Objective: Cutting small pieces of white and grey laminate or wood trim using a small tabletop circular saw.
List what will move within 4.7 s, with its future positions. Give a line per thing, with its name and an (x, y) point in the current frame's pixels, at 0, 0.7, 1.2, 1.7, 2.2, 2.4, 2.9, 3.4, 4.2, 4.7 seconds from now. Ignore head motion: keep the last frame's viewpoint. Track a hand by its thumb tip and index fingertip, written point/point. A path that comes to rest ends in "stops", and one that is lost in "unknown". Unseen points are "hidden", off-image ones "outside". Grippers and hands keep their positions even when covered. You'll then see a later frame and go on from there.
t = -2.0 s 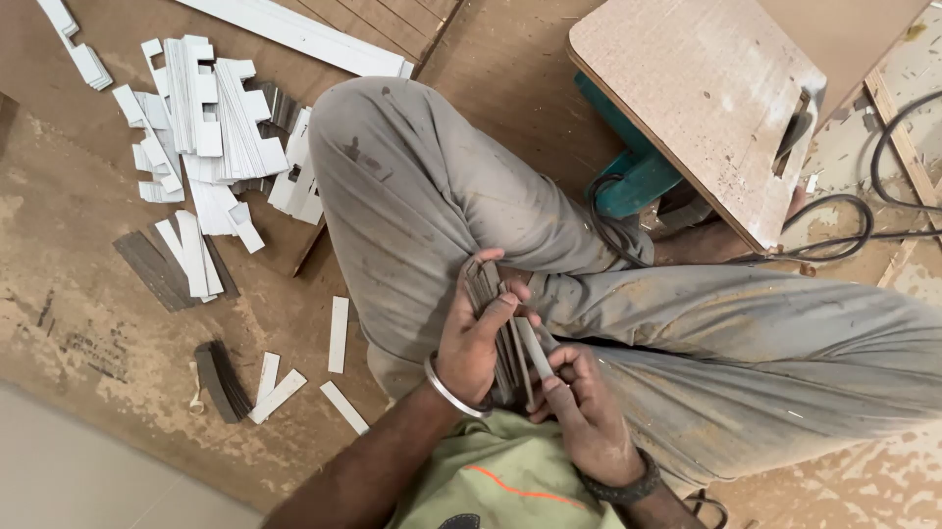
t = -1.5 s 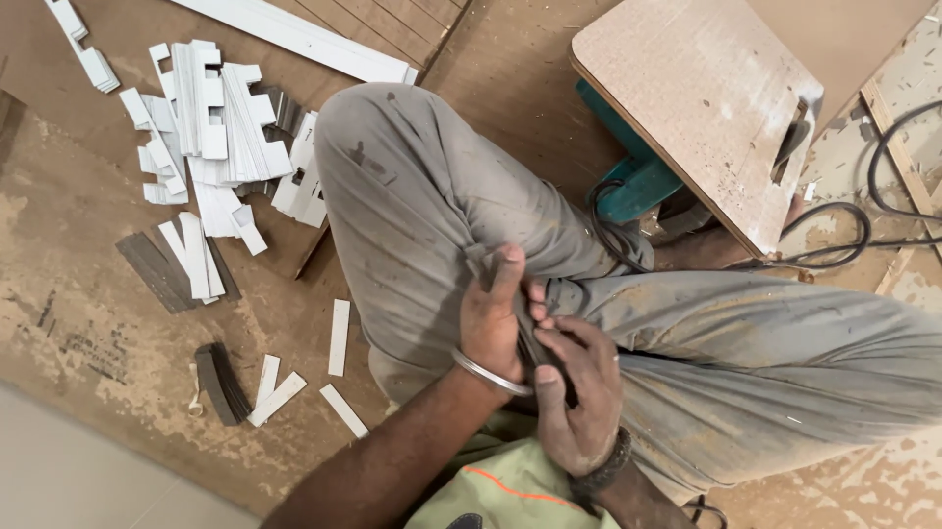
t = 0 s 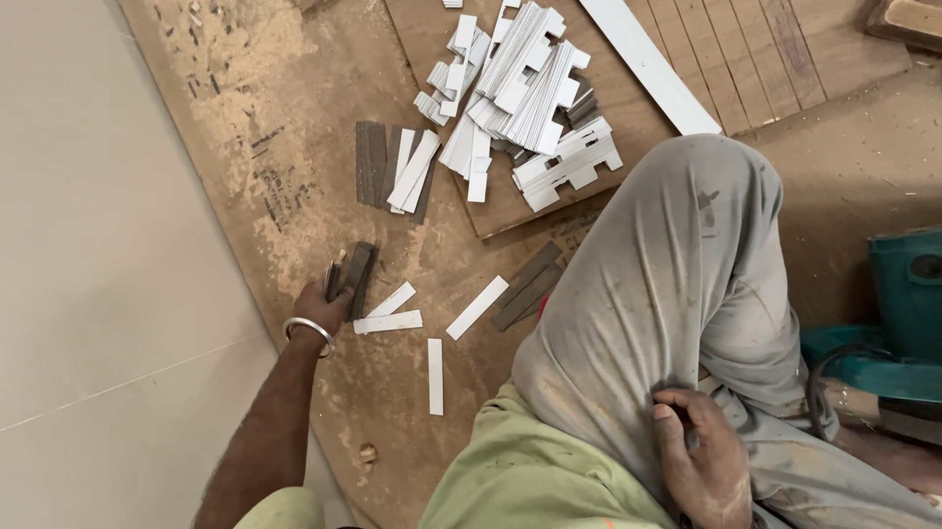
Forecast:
stack of grey and white laminate strips: (336, 279) (398, 178) (412, 195) (536, 323) (461, 311) (357, 297) (355, 292) (360, 289) (337, 287) (692, 512)
few dark grey laminate strips: (359, 276) (359, 276) (359, 276) (359, 276) (359, 276) (359, 276) (359, 276) (368, 274) (354, 274) (768, 498)
left hand: (351, 291)/(340, 293) (408, 189)/(385, 178) (429, 204)/(409, 197) (527, 330)/(524, 299) (466, 324)/(449, 297) (375, 297)/(347, 284) (369, 306)/(343, 296) (375, 306)/(354, 300) (372, 292)/(360, 291) outside/(713, 501)
right hand: (661, 408)/(665, 395) (669, 408)/(672, 397) (673, 404)/(676, 395) (661, 414)/(666, 407) (671, 429)/(676, 424) (677, 427)/(683, 424) (679, 421)/(687, 417) (679, 421)/(682, 419) (707, 421)/(714, 412) (742, 522)/(750, 504)

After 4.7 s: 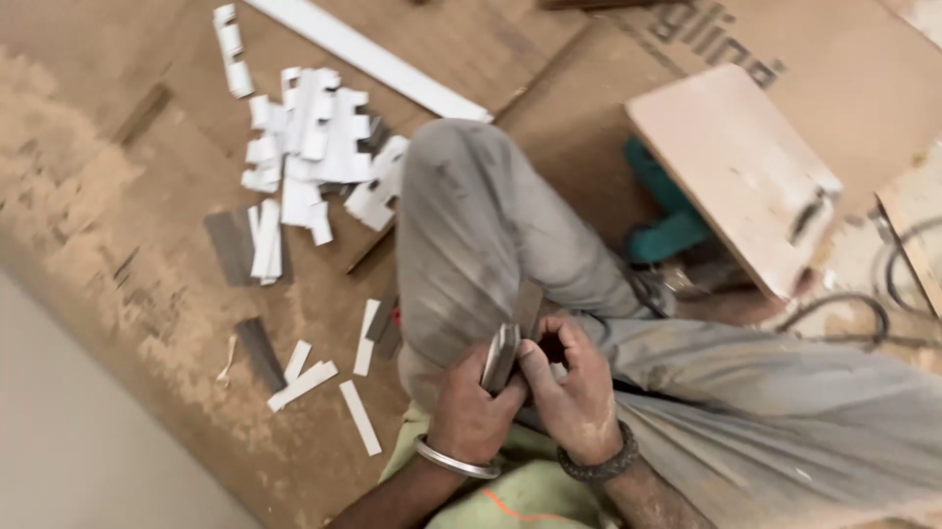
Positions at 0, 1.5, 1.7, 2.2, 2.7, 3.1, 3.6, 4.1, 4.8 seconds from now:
stack of grey and white laminate strips: (500, 360) (610, 386) (624, 398) (648, 424) (695, 462) (784, 473) (751, 466) (774, 471) outside
left hand: (527, 369)/(517, 347) (657, 387)/(648, 392) (675, 396)/(667, 404) (657, 376)/(680, 412) (733, 441)/(728, 421) (832, 474)/(851, 391) (777, 455)/(779, 389) (789, 463)/(804, 385) outside
right hand: (522, 344)/(530, 330) (602, 434)/(629, 390) (615, 446)/(632, 403) (618, 466)/(617, 430) (655, 500)/(637, 482) (727, 528)/(697, 458) (714, 514)/(678, 476) (727, 511)/(717, 446) (887, 367)/(913, 330)

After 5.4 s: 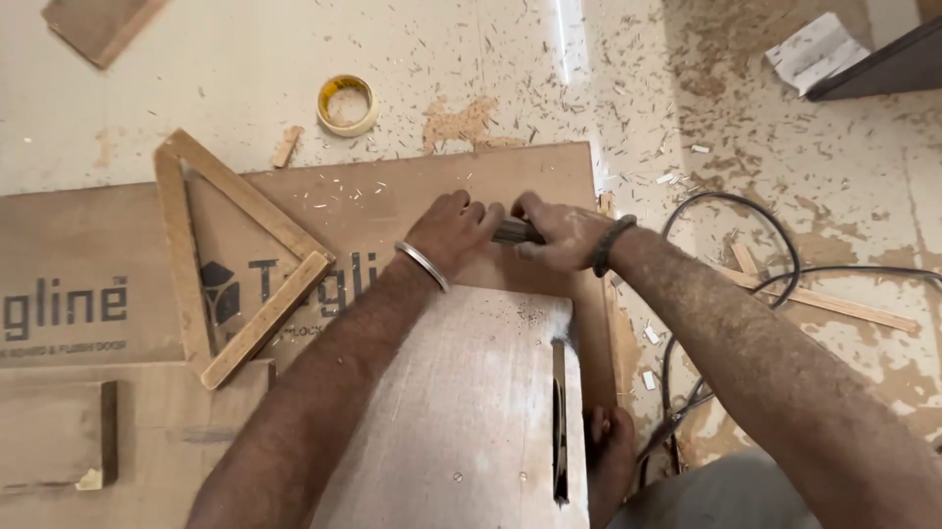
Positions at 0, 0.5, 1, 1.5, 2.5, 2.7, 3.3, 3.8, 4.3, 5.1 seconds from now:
stack of grey and white laminate strips: (514, 231) (518, 203) (517, 207) (532, 211) (541, 183) (540, 185) (534, 183) (531, 179) (544, 181) (543, 219)
left hand: (470, 237)/(492, 208) (479, 216)/(492, 186) (504, 227)/(503, 182) (503, 219)/(504, 202) (522, 211)/(528, 177) (523, 209)/(533, 189) (537, 207)/(523, 180) (534, 211)/(523, 177) (542, 201)/(527, 187) (463, 207)/(485, 160)
right hand: (522, 250)/(526, 221) (531, 218)/(538, 197) (529, 221)/(542, 200) (528, 227)/(535, 199) (553, 194)/(564, 164) (540, 199)/(545, 174) (529, 197)/(537, 160) (526, 196)/(539, 165) (539, 192)/(546, 176) (578, 237)/(586, 210)

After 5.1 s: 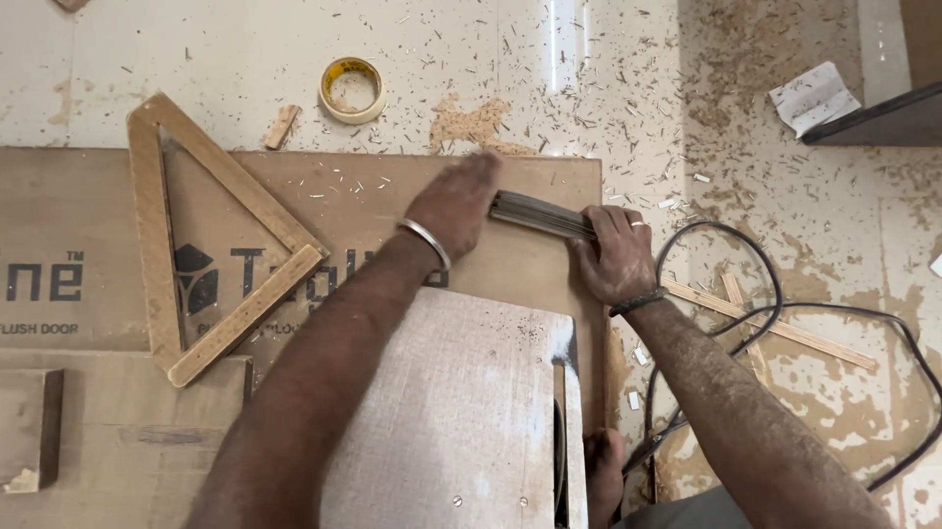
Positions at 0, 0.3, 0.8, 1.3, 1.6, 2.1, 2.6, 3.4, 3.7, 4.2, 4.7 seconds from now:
stack of grey and white laminate strips: (545, 217) (547, 219) (548, 219) (558, 208) (553, 201) hidden hidden (560, 187) (555, 194) (672, 273) outside
left hand: (465, 198)/(492, 150) (503, 206)/(473, 145) (498, 196)/(491, 147) (583, 221)/(551, 201) (564, 205)/(551, 195) (567, 202)/(548, 197) (573, 207)/(553, 202) (585, 200)/(567, 200) (569, 198)/(552, 187) (587, 285)/(576, 243) outside
right hand: (579, 238)/(589, 212) (576, 240)/(587, 213) (577, 242)/(585, 215) (562, 221)/(568, 191) (551, 219)/(563, 180) (480, 139)/(514, 106) (474, 141)/(507, 112) (516, 179)/(560, 149) (551, 211)/(576, 190) (723, 306)/(737, 295) outside

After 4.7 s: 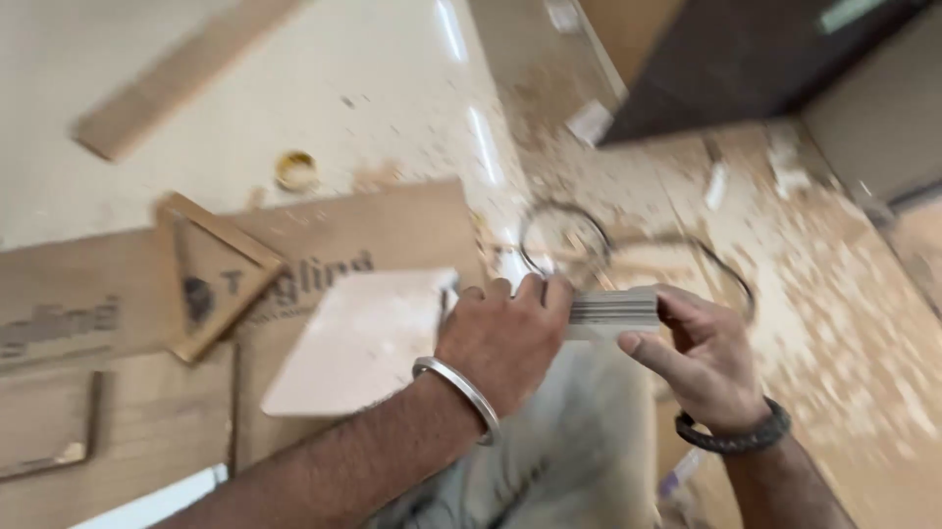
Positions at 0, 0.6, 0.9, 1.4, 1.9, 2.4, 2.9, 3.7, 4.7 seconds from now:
stack of grey and white laminate strips: (596, 313) (600, 495) (621, 503) (620, 506) (612, 515) outside outside outside outside
left hand: (533, 338)/(539, 292) (559, 505)/(558, 489) outside/(581, 481) (572, 528)/(579, 489) outside/(581, 502) outside outside outside outside
right hand: (630, 341)/(623, 302) (634, 508)/(615, 497) (652, 525)/(646, 486) (656, 527)/(645, 485) outside/(634, 495) outside/(577, 497) outside outside outside

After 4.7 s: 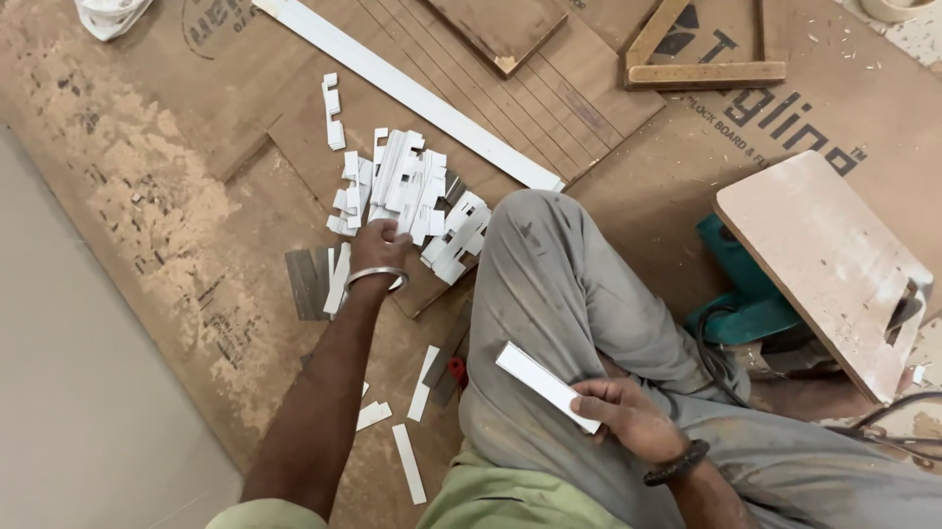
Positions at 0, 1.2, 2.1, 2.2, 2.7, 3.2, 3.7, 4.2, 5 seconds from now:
white notched laminate piece: (386, 223) (551, 405) (547, 402) (546, 403) (544, 401) stops
left hand: (407, 236)/(393, 229) (485, 396)/(515, 363) (482, 389)/(510, 363) (483, 386)/(509, 361) (480, 387)/(507, 364) (479, 391)/(509, 366) (478, 388)/(505, 365) (500, 399)/(481, 337) (506, 394)/(490, 353)
right hand: (573, 399)/(564, 403) (572, 408)/(565, 410) (591, 411)/(572, 401) (590, 428)/(575, 400) (590, 428)/(579, 398) (590, 433)/(580, 403) (589, 438)/(578, 403) (575, 424)/(573, 399) (578, 426)/(575, 400)

